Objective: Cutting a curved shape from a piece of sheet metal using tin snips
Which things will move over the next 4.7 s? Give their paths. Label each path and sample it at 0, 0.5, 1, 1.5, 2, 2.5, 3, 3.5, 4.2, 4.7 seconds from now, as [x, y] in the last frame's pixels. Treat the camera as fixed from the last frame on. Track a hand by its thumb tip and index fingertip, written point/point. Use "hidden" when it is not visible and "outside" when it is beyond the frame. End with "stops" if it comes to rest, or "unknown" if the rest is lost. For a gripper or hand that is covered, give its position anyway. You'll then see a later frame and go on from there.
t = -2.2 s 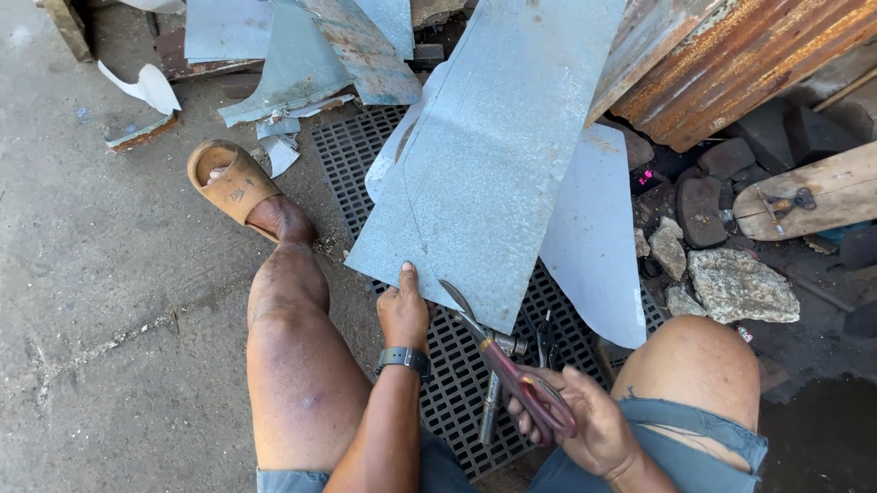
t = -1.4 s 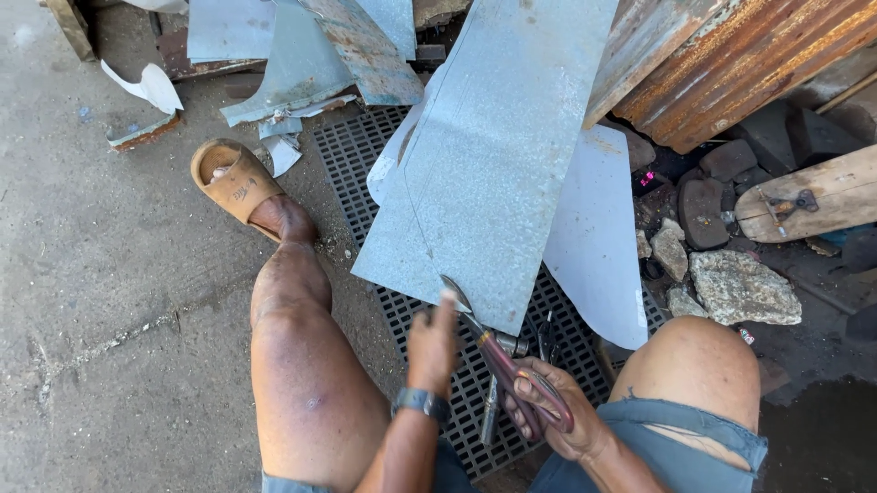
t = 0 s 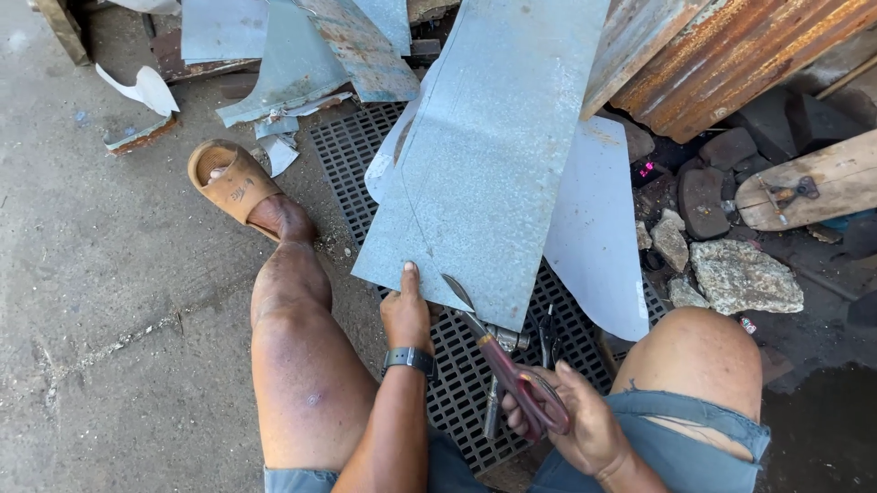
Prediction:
left hand: [407, 267]/[422, 294] [408, 275]/[420, 300] [437, 290]/[426, 303] [509, 340]/[497, 345] [451, 311]/[453, 322] [414, 279]/[435, 297] [415, 282]/[436, 297] [417, 281]/[437, 296] [501, 330]/[472, 335] [518, 353]/[505, 354]
right hand: [564, 362]/[509, 369] [516, 373]/[500, 361] [519, 375]/[507, 362] [553, 354]/[507, 361] [536, 378]/[514, 364] [548, 399]/[521, 371] [527, 383]/[508, 363] [527, 384]/[506, 369] [533, 384]/[514, 366] [563, 357]/[511, 381]

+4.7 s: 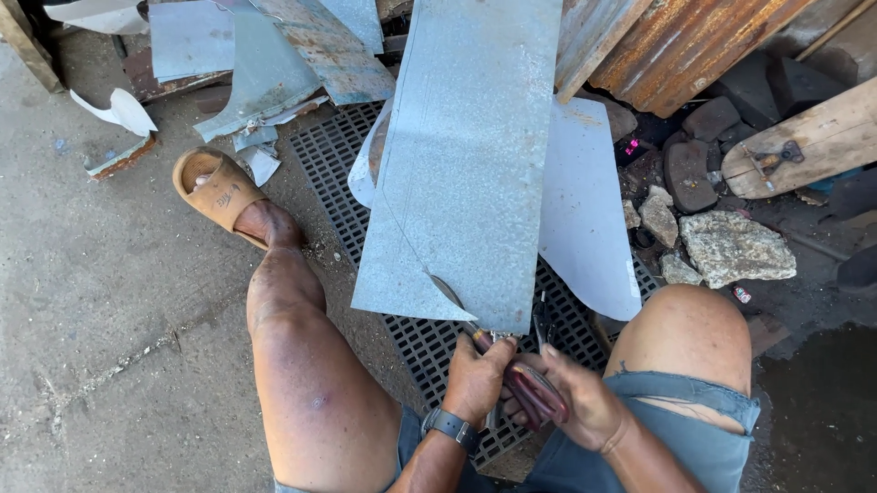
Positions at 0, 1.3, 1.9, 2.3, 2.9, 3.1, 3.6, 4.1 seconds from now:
left hand: [507, 343]/[495, 344] [409, 303]/[407, 267] [412, 314]/[423, 278] [413, 317]/[423, 280] [427, 348]/[429, 304] [484, 351]/[466, 349] [492, 352]/[484, 351] [487, 349]/[481, 347]
right hand: [550, 344]/[501, 371] [572, 353]/[514, 363] [514, 361]/[489, 350] [511, 367]/[501, 363] [502, 368]/[486, 365] [500, 368]/[486, 366] [531, 350]/[484, 365] [508, 375]/[492, 372]

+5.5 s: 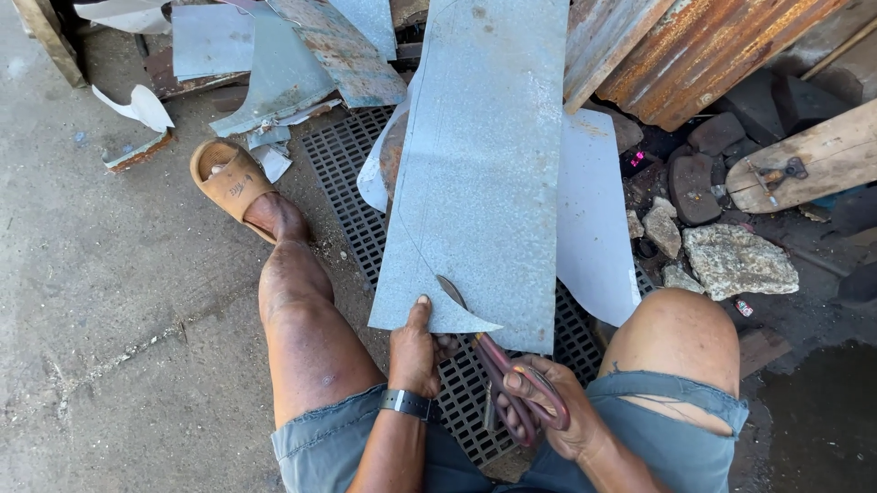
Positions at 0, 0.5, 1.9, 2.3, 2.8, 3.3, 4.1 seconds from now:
left hand: [421, 303]/[438, 313] [510, 354]/[511, 359] [411, 323]/[417, 324] [448, 365]/[419, 300] [423, 311]/[420, 274] [419, 317]/[427, 276] [417, 321]/[426, 278]
right hand: [511, 377]/[505, 373] [515, 374]/[500, 370] [532, 360]/[505, 361] [535, 361]/[506, 356] [542, 383]/[514, 357] [520, 377]/[513, 369] [503, 358]/[500, 366]

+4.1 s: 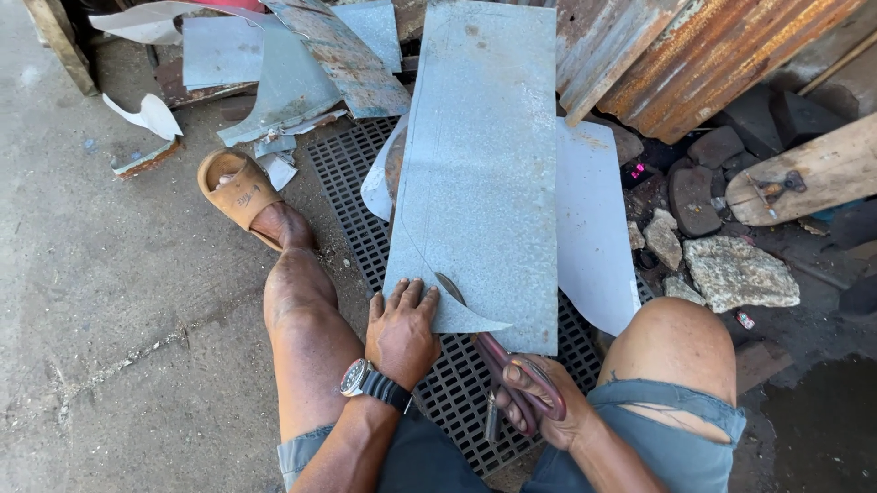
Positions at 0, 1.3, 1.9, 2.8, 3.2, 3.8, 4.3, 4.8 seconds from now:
left hand: [423, 330]/[432, 288] [442, 360]/[446, 312] [495, 347]/[502, 357] [454, 341]/[449, 342] [417, 313]/[443, 330] [424, 312]/[443, 328] [490, 348]/[484, 352] [502, 343]/[508, 362]
right hand: [509, 368]/[506, 376] [504, 363]/[495, 369] [497, 371]/[487, 364] [520, 363]/[495, 368] [555, 348]/[502, 360] [508, 361]/[503, 369] [503, 361]/[498, 364] [507, 363]/[505, 369]

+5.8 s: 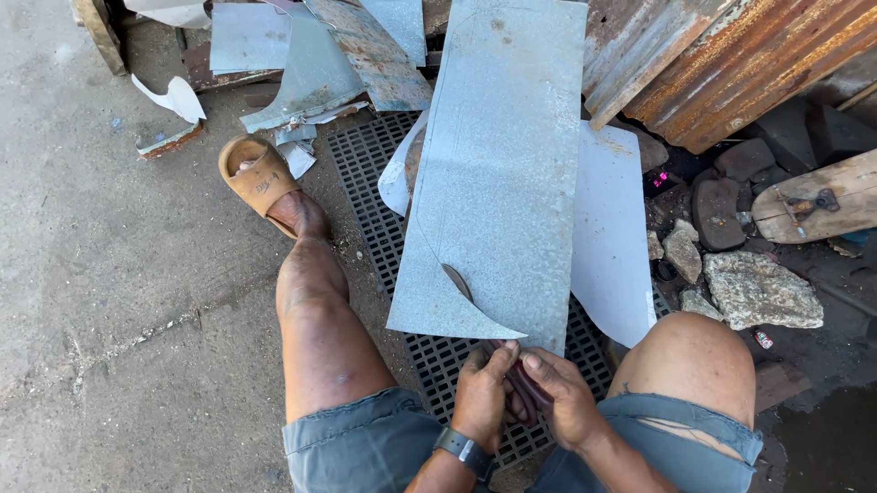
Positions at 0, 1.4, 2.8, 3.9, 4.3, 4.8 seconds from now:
left hand: [508, 345]/[513, 350] [429, 304]/[431, 279] [523, 347]/[505, 339] [422, 300]/[445, 314] [432, 302]/[452, 315] [432, 308]/[449, 346]
right hand: [531, 356]/[505, 361] [501, 351]/[493, 351] [547, 335]/[503, 347] [520, 367]/[502, 338] [504, 340]/[496, 343] [495, 353]/[492, 352]

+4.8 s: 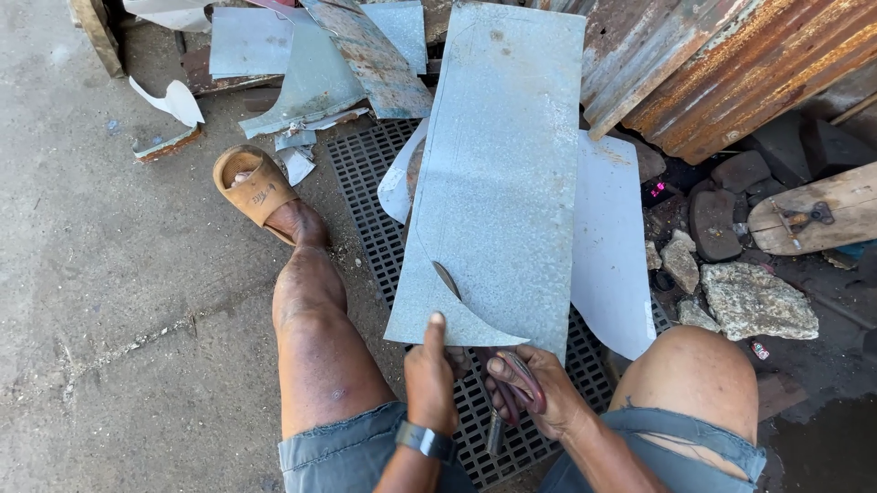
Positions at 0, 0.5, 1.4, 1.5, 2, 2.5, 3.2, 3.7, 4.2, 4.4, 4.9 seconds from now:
tin snips with maroon handles: [497, 352] [500, 353] [497, 359] [497, 358] [501, 361] [505, 358] [509, 348] [513, 342] [498, 342] stops
left hand: [431, 318]/[449, 356] [523, 362]/[500, 348] [524, 371]/[495, 344] [525, 372]/[495, 344] [470, 355]/[386, 328] [428, 338]/[426, 299] [423, 333]/[430, 304] [425, 329]/[431, 301] [427, 337]/[430, 304] [432, 344]/[429, 305] [499, 353]/[473, 363]
right hand: [496, 364]/[491, 363] [502, 358]/[496, 363] [553, 342]/[510, 331] [551, 345]/[509, 332] [552, 340]/[507, 356] [527, 368]/[511, 351] [535, 361]/[513, 354] [535, 348]/[508, 351] [507, 346]/[503, 358] [507, 345]/[503, 355] [509, 348]/[506, 366]

